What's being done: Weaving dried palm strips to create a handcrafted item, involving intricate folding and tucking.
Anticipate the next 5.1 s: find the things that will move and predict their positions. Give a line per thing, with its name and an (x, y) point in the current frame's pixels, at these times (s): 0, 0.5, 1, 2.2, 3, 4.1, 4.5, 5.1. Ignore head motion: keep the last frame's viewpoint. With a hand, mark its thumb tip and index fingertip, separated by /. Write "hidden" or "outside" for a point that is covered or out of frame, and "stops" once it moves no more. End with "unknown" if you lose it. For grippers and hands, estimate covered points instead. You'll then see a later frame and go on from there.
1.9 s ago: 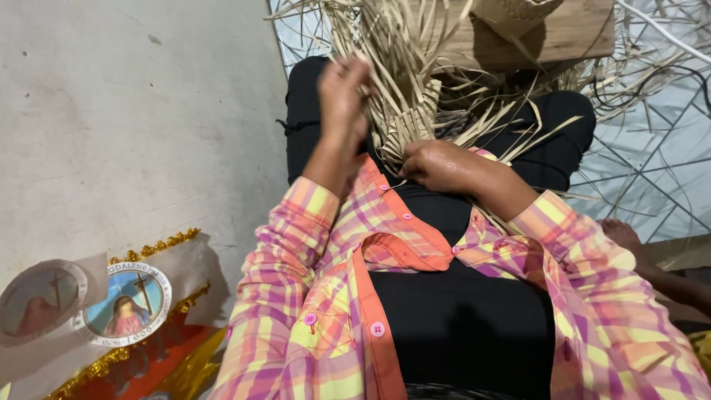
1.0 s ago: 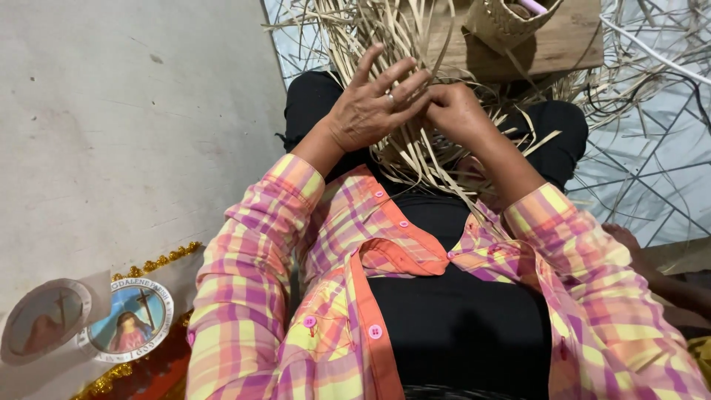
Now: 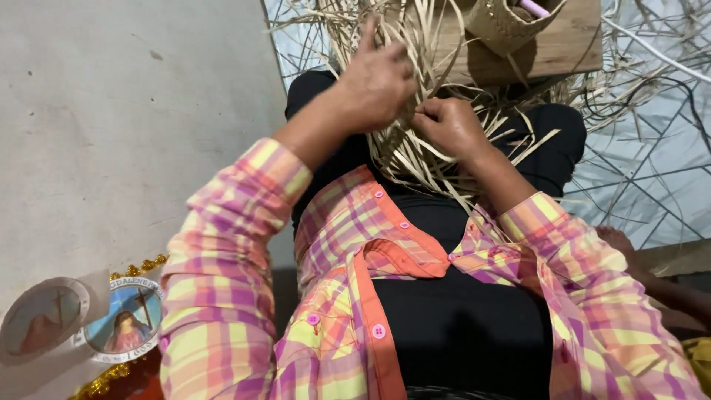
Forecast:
partly woven palm piece with long loose strips: (404, 117) (402, 108) (415, 104) (413, 115) (413, 110) (409, 112) (413, 110) (419, 110)
left hand: (410, 103)/(403, 93) (369, 75)/(372, 54) (436, 120)/(434, 113) (410, 155)/(425, 139) (418, 117)/(413, 112) (415, 120)/(413, 108) (418, 118)/(416, 119) (417, 111)/(412, 122)
right hand: (415, 120)/(416, 119) (421, 115)/(426, 91) (449, 138)/(451, 133) (456, 122)/(460, 116) (397, 182)/(404, 173) (402, 186)/(406, 180) (435, 105)/(432, 96) (346, 218)/(347, 217)

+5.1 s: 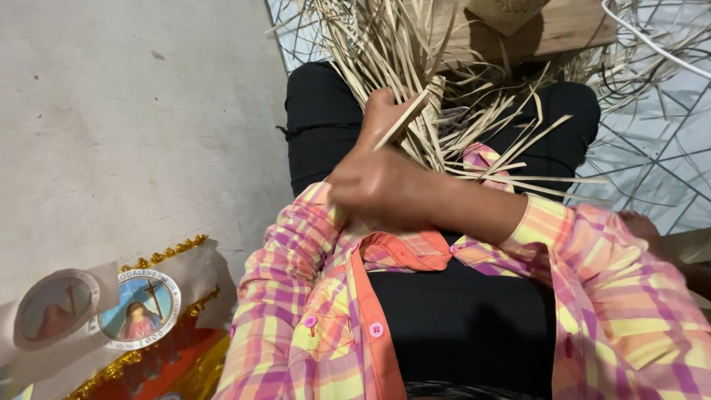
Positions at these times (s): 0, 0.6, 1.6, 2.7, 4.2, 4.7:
partly woven palm piece with long loose strips: (417, 94) (405, 92) (408, 81) (408, 95) stops
left hand: (418, 97)/(413, 109) (406, 121)/(383, 132) (293, 34)/(292, 12) (297, 43)/(298, 34) (406, 119)/(389, 137) (406, 118)/(399, 128)
right hand: (343, 204)/(343, 202) (422, 98)/(427, 96) (436, 93)/(441, 94) (432, 103)/(435, 99) (434, 126)/(440, 119) (432, 123)/(434, 113)

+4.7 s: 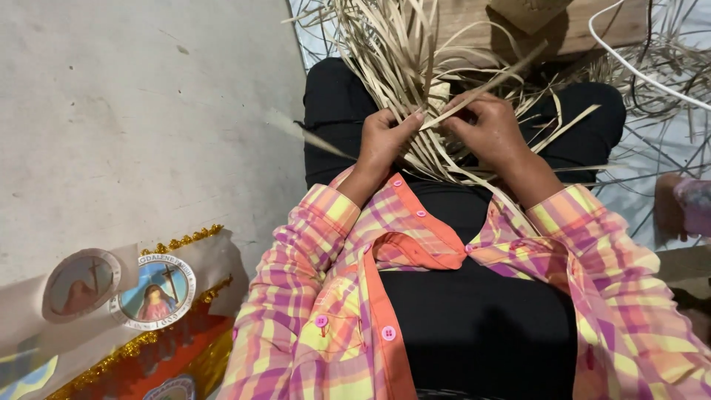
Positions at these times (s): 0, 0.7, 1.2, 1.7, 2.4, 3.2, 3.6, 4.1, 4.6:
partly woven palm piece with long loose strips: (425, 98) (421, 99) (429, 92) (429, 83) (422, 86) (418, 94) (415, 100) stops
left hand: (420, 118)/(412, 127) (402, 121)/(407, 129) (416, 116)/(417, 115) (417, 108)/(414, 107) (419, 115)/(417, 115) (413, 134)/(409, 136) (413, 136)/(410, 133) (418, 134)/(412, 138) (410, 136)/(406, 139)
right hand: (445, 123)/(448, 113) (429, 155)/(425, 146) (460, 157)/(458, 162) (444, 129)/(454, 140) (415, 164)/(437, 167) (452, 103)/(442, 93) (447, 130)/(432, 101) (435, 140)/(436, 114) (429, 108)/(431, 64)

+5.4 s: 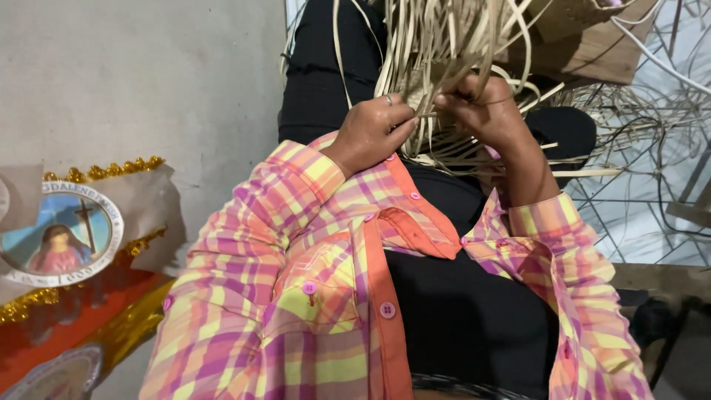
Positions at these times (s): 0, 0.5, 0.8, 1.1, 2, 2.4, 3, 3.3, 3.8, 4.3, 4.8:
partly woven palm piece with long loose strips: (422, 80) (417, 85) (417, 80) (416, 78) (423, 75) (425, 77) (422, 68) (417, 58) (418, 58) (423, 73) (422, 74)
left hand: (412, 121)/(407, 123) (408, 125)/(403, 128) (406, 131)/(394, 128) (405, 132)/(392, 130) (404, 116)/(406, 112) (405, 121)/(399, 117) (403, 117)/(403, 115) (400, 113)/(403, 107) (408, 114)/(400, 115) (399, 115)/(395, 119) (397, 114)/(397, 112)
right hand: (437, 106)/(437, 99) (432, 114)/(424, 111) (427, 107)/(422, 97) (433, 84)/(426, 76) (441, 89)/(437, 89) (448, 85)/(437, 83) (411, 110)/(413, 98) (409, 98)/(417, 98) (420, 102)/(417, 108) (440, 8)/(439, 24) (416, 88)/(416, 81)

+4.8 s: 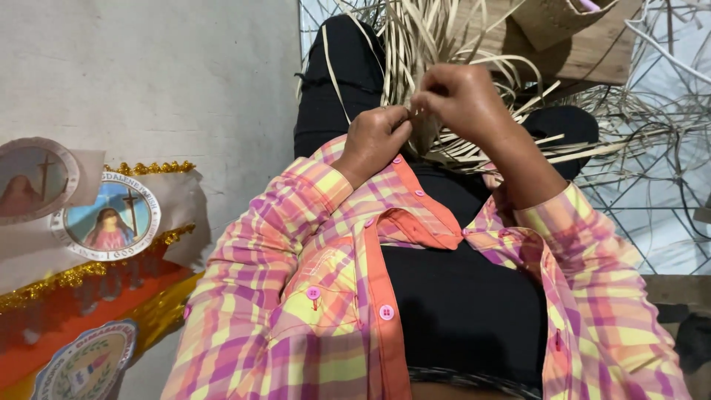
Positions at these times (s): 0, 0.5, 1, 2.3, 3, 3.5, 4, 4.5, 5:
left hand: (404, 125)/(404, 124) (411, 128)/(410, 123) (408, 119)/(413, 112) (396, 118)/(399, 118) (405, 121)/(404, 116) (404, 117)/(405, 111) (399, 119)/(405, 114) (406, 117)/(404, 115) (408, 113)/(409, 105)
right hand: (420, 101)/(419, 95) (419, 153)/(420, 147) (424, 135)/(434, 133) (412, 136)/(421, 145) (408, 142)/(421, 152) (411, 107)/(416, 107) (407, 149)/(410, 145) (442, 146)/(465, 151) (461, 103)/(459, 93)

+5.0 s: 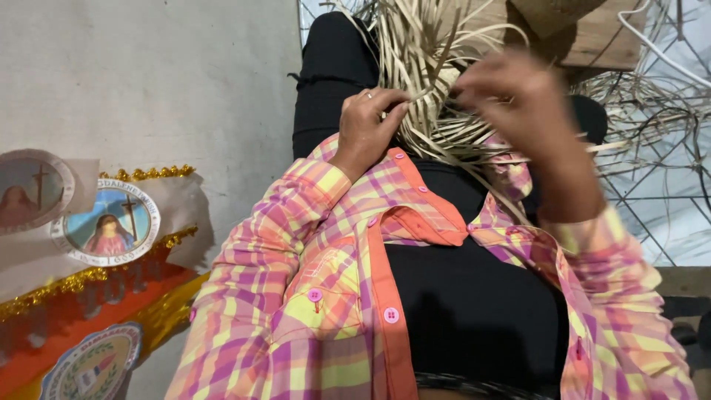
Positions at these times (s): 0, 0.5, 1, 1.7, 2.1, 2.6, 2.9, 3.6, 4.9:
left hand: (406, 108)/(407, 100) (405, 106)/(411, 102) (408, 116)/(406, 114) (407, 128)/(408, 112) (409, 124)/(417, 119) (415, 111)/(408, 125) (412, 108)/(404, 125) (412, 118)/(405, 128) (416, 106)/(414, 114)
right hand: (460, 96)/(458, 86) (429, 111)/(424, 110) (427, 104)/(421, 98) (417, 90)/(418, 94) (443, 108)/(438, 106) (445, 107)/(452, 103) (433, 133)/(428, 126) (430, 105)/(424, 100) (427, 136)/(430, 132)

